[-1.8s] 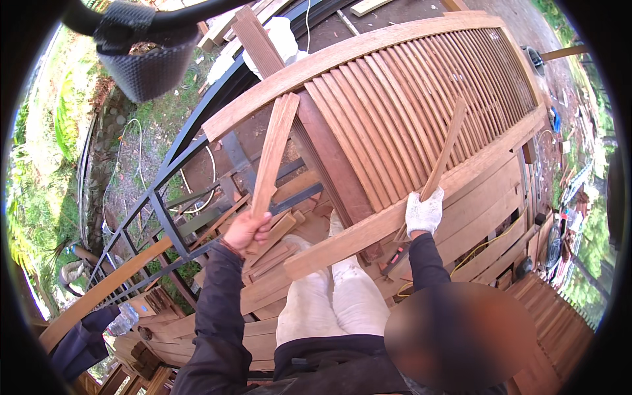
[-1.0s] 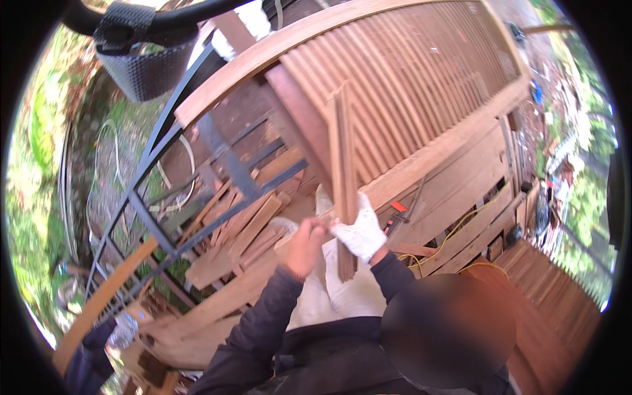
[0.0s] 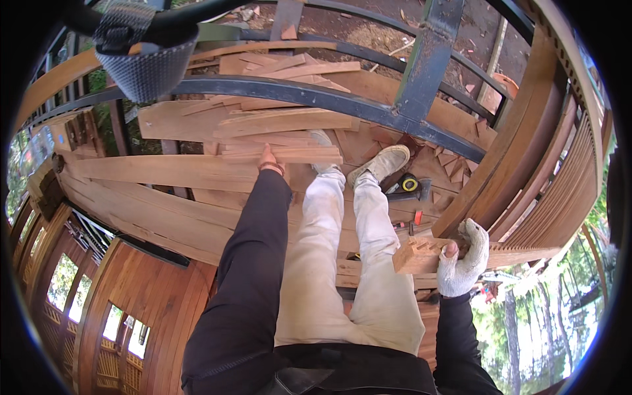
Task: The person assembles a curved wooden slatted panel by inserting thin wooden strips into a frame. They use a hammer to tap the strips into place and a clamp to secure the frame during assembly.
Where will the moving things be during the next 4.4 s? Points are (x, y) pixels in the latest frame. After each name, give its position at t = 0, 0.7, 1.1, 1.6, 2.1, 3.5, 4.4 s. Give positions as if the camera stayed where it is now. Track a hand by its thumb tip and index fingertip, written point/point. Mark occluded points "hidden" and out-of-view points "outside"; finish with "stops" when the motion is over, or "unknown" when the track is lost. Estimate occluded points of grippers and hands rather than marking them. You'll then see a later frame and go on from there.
large bundle of thin wooden slats: (528, 178) (528, 178) (528, 178) (540, 167) (544, 158) (551, 164) (414, 155)
left hand: (265, 141)/(270, 148) (522, 218)/(510, 196) (511, 217)/(502, 197) (510, 211)/(506, 198) (508, 213)/(507, 195) (508, 225)/(499, 208) (398, 257)/(390, 202)
right hand: (450, 238)/(465, 223) (493, 249)/(509, 247) (524, 249)/(533, 247) (528, 225)/(532, 228) (528, 221)/(521, 224) (520, 223)/(516, 208) (355, 296)/(396, 260)

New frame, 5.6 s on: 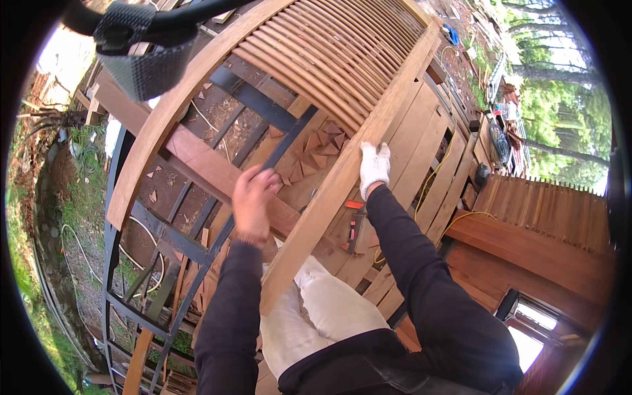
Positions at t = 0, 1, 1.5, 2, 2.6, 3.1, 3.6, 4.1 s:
small bundle of thin wooden slats: (302, 85) (297, 82) (248, 113) (185, 309) (249, 308) (244, 309) hidden hidden
metal bar clamp with red and black handle: (355, 212) (355, 212) (355, 212) (355, 212) (355, 212) (355, 212) (355, 212) (399, 187)
left hand: (259, 176)/(258, 169) (332, 97)/(331, 96) (254, 135)/(254, 144) (231, 333)/(227, 330) (261, 341)/(253, 340) (265, 327)/(254, 319) (283, 327)/(273, 323) (309, 322)/(296, 316)
right hand: (366, 144)/(381, 143) (356, 145)/(372, 146) (360, 143)/(375, 148) (373, 129)/(385, 137) (376, 235)/(391, 225) (366, 288)/(371, 283) (343, 225)/(347, 222) (389, 244)/(390, 246)

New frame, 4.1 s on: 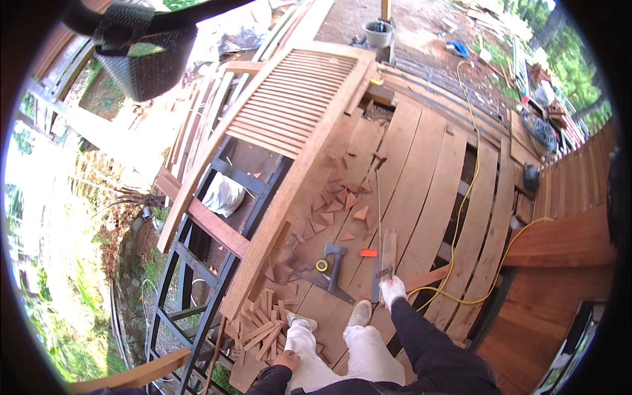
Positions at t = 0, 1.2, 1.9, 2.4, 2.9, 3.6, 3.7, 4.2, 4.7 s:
metal bar clamp with red and black handle: (379, 222) (262, 217) (245, 126) (240, 124) (158, 114) (118, 86) (111, 84) (107, 81) (131, 82)
left hand: (299, 358)/(292, 353) (270, 219)/(291, 221) (244, 134)/(264, 133) (242, 141)/(265, 129) (160, 106)/(189, 91) (124, 61)/(158, 47) (126, 62)/(160, 48) (130, 54)/(163, 44) (144, 62)/(177, 52)
right hand: (380, 283)/(383, 286) (386, 261)/(390, 247) (359, 138)/(368, 142) (360, 96)/(370, 99) (298, 66)/(301, 72) (268, 36)/(270, 42) (268, 38)/(268, 45) (264, 33)/(264, 38) (259, 38)/(259, 43)

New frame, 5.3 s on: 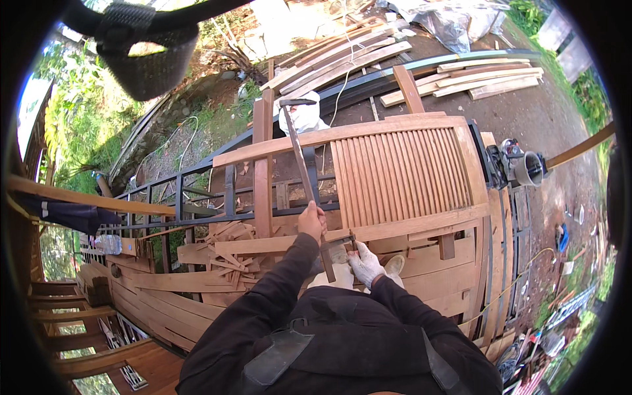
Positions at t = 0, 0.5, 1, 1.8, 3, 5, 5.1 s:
metal bar clamp with red and black handle: (307, 186) (312, 190) (313, 187) (314, 194) (317, 200) stops
left hand: (309, 201)/(319, 213) (311, 199)/(317, 210) (311, 198)/(317, 208) (315, 217)/(319, 223) (320, 233)/(322, 238) (321, 248)/(322, 249) (321, 247)/(322, 249)
right hand: (348, 253)/(350, 246) (336, 248)/(343, 241) (336, 245)/(343, 237) (340, 242)/(345, 239) (342, 252)/(345, 251) (347, 282)/(351, 279) (348, 282)/(353, 278)

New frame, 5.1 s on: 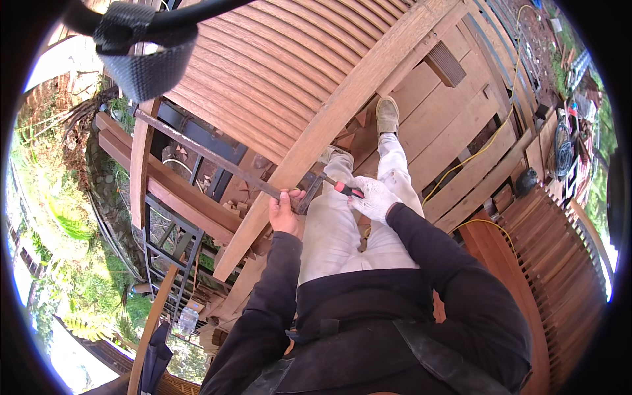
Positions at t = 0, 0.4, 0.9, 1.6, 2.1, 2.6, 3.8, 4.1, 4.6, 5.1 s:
metal bar clamp with red and black handle: (219, 161) (228, 162) (244, 180) (248, 171) (247, 173) (315, 266) (232, 182) (241, 179) (244, 173) (239, 167)
small triangular wood offcut: hidden hidden hidden hidden hidden hidden hidden (331, 114) (321, 134) (316, 141)
left hand: (283, 191)/(286, 189) (282, 190)/(286, 187) (276, 198)/(280, 191) (275, 189)/(274, 183) (293, 189)/(283, 188) (408, 302)/(405, 285) (270, 204)/(281, 188) (278, 195)/(286, 181) (294, 182)/(289, 177) (321, 168)/(312, 166)
right hand: (348, 202)/(351, 188) (347, 199)/(345, 184) (352, 120)/(351, 113) (347, 110)/(337, 103) (347, 94)/(343, 88) (357, 104)/(348, 91) (333, 111)/(332, 98) (328, 118)/(323, 113) (335, 134)/(319, 120) (330, 141)/(321, 132)

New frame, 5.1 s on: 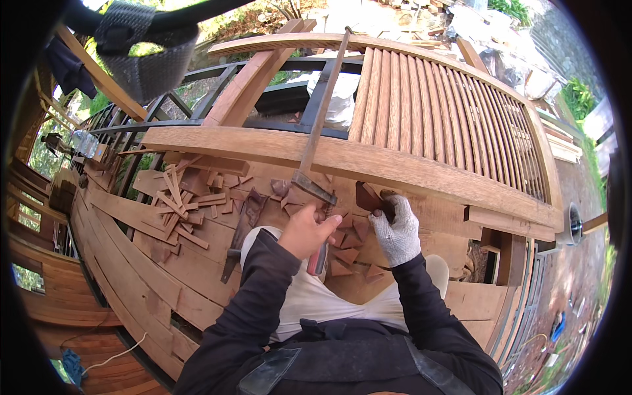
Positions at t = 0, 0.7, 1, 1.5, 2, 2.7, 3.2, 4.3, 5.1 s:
small triangular wood offcut: (369, 197) (371, 185) (365, 181) stops
left hand: (338, 219)/(330, 212) (353, 229)/(361, 224) (342, 225)/(360, 232) (348, 225)/(354, 233) (350, 222)/(355, 228) (353, 221)/(355, 226) (354, 222)/(353, 226) (359, 223)/(363, 230) (351, 216)/(359, 226)
right hand: (378, 212)/(382, 199) (392, 203)/(393, 186) (386, 197)/(384, 175) (385, 195)/(382, 174) (387, 192)/(384, 172) stops

